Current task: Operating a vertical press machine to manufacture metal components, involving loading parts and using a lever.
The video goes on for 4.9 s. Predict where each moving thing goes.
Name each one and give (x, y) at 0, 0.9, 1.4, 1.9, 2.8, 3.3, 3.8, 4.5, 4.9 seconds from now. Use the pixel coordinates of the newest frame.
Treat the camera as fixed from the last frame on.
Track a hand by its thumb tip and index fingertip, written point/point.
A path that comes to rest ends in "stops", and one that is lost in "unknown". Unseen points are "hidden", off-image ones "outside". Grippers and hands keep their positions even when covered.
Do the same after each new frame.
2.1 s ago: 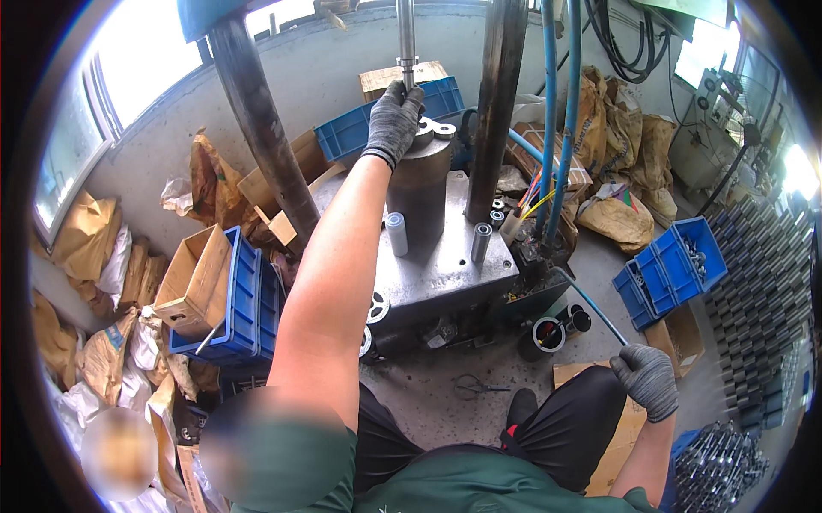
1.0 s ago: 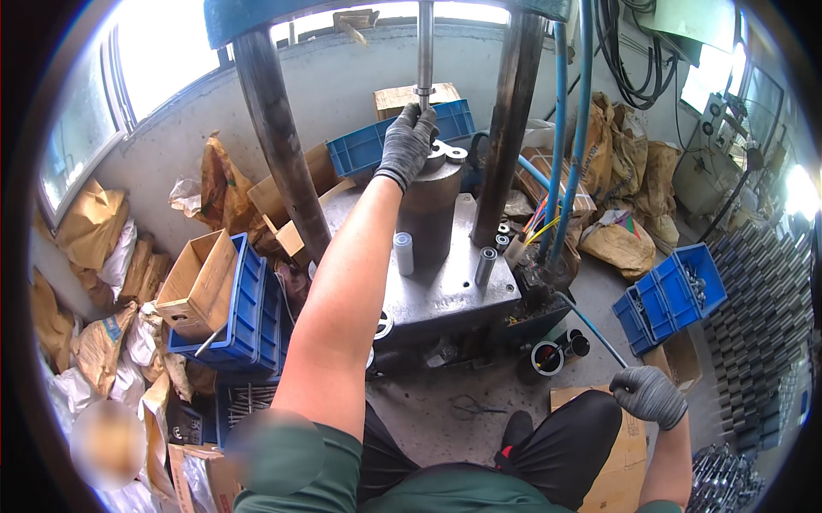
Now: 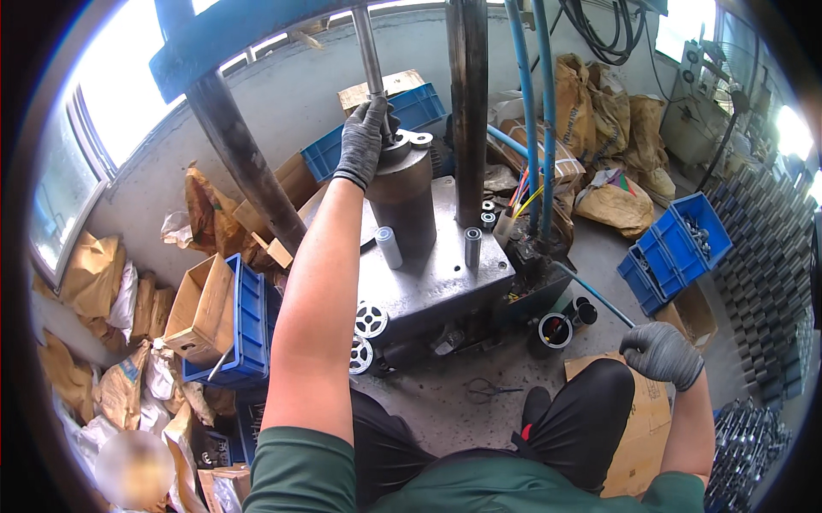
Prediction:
blue press lever with ball knob: (604, 301) (605, 298) (603, 294) (605, 232) (599, 234) (602, 234) (621, 285) stops
long steel rod with collar: (376, 87) (378, 90) (379, 91) (377, 89) (367, 87) (368, 87) (371, 88) (384, 92) (392, 94)
left hand: (383, 96)/(391, 107) (369, 95)/(390, 112) (368, 97)/(389, 112) (387, 97)/(380, 105) (375, 99)/(374, 101) (370, 98)/(374, 104) (364, 98)/(375, 105) (398, 105)/(393, 108) (403, 115)/(404, 111)
right hand: (631, 355)/(627, 350) (636, 345)/(624, 335) (640, 331)/(630, 320) (661, 185)/(663, 177) (650, 177)/(650, 168) (652, 174)/(650, 165) (648, 187)/(647, 188) (511, 267)/(509, 240) (478, 245)/(478, 233)

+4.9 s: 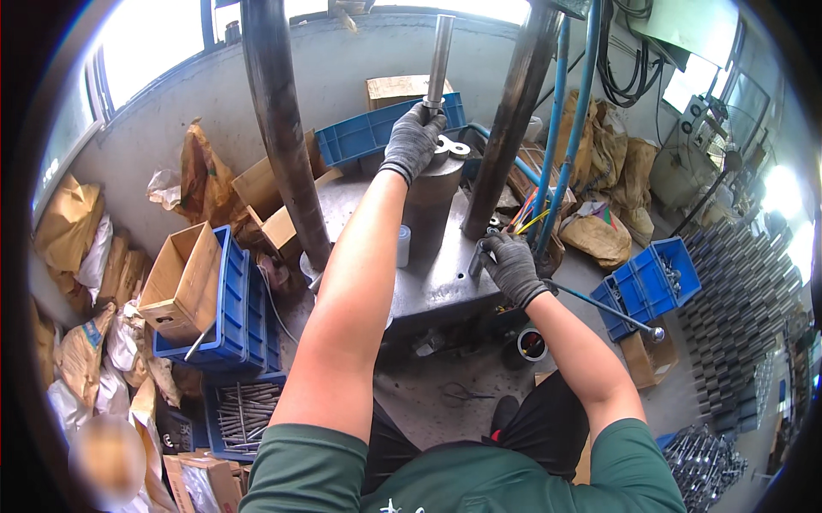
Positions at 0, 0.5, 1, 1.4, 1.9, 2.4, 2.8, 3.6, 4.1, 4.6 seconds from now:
blue press lever with ball knob: (604, 307) (604, 307) (604, 307) (604, 307) (604, 307) (604, 307) (604, 307) (611, 290) (614, 280) (599, 254)
long steel rod with collar: (434, 97) (436, 99) (435, 100) (437, 98) (432, 99) (419, 96) (380, 67) (407, 68) (409, 66) (434, 60)
metal link part with holes: (450, 147) (450, 147) (450, 147) (450, 147) (449, 145) (441, 142) (435, 106) (444, 111) (448, 114) (457, 110)
small metal ring: (492, 233) (497, 202) (494, 237) stops
left hand: (440, 120)/(441, 117) (444, 119)/(440, 113) (442, 119)/(441, 116) (443, 118)/(440, 114) (439, 118)/(439, 114) (433, 118)/(432, 118) (403, 69)/(403, 75) (429, 78)/(423, 75) (430, 76)/(428, 80) (451, 73)/(447, 74)
right hand: (484, 257)/(485, 246) (485, 207)/(490, 198) (483, 251)/(489, 246) (486, 251)/(492, 245) (460, 147)/(461, 140) (446, 147)/(445, 140) (433, 153)/(446, 134) (564, 280)/(560, 269) (643, 251)/(647, 245) (624, 181)/(627, 169)

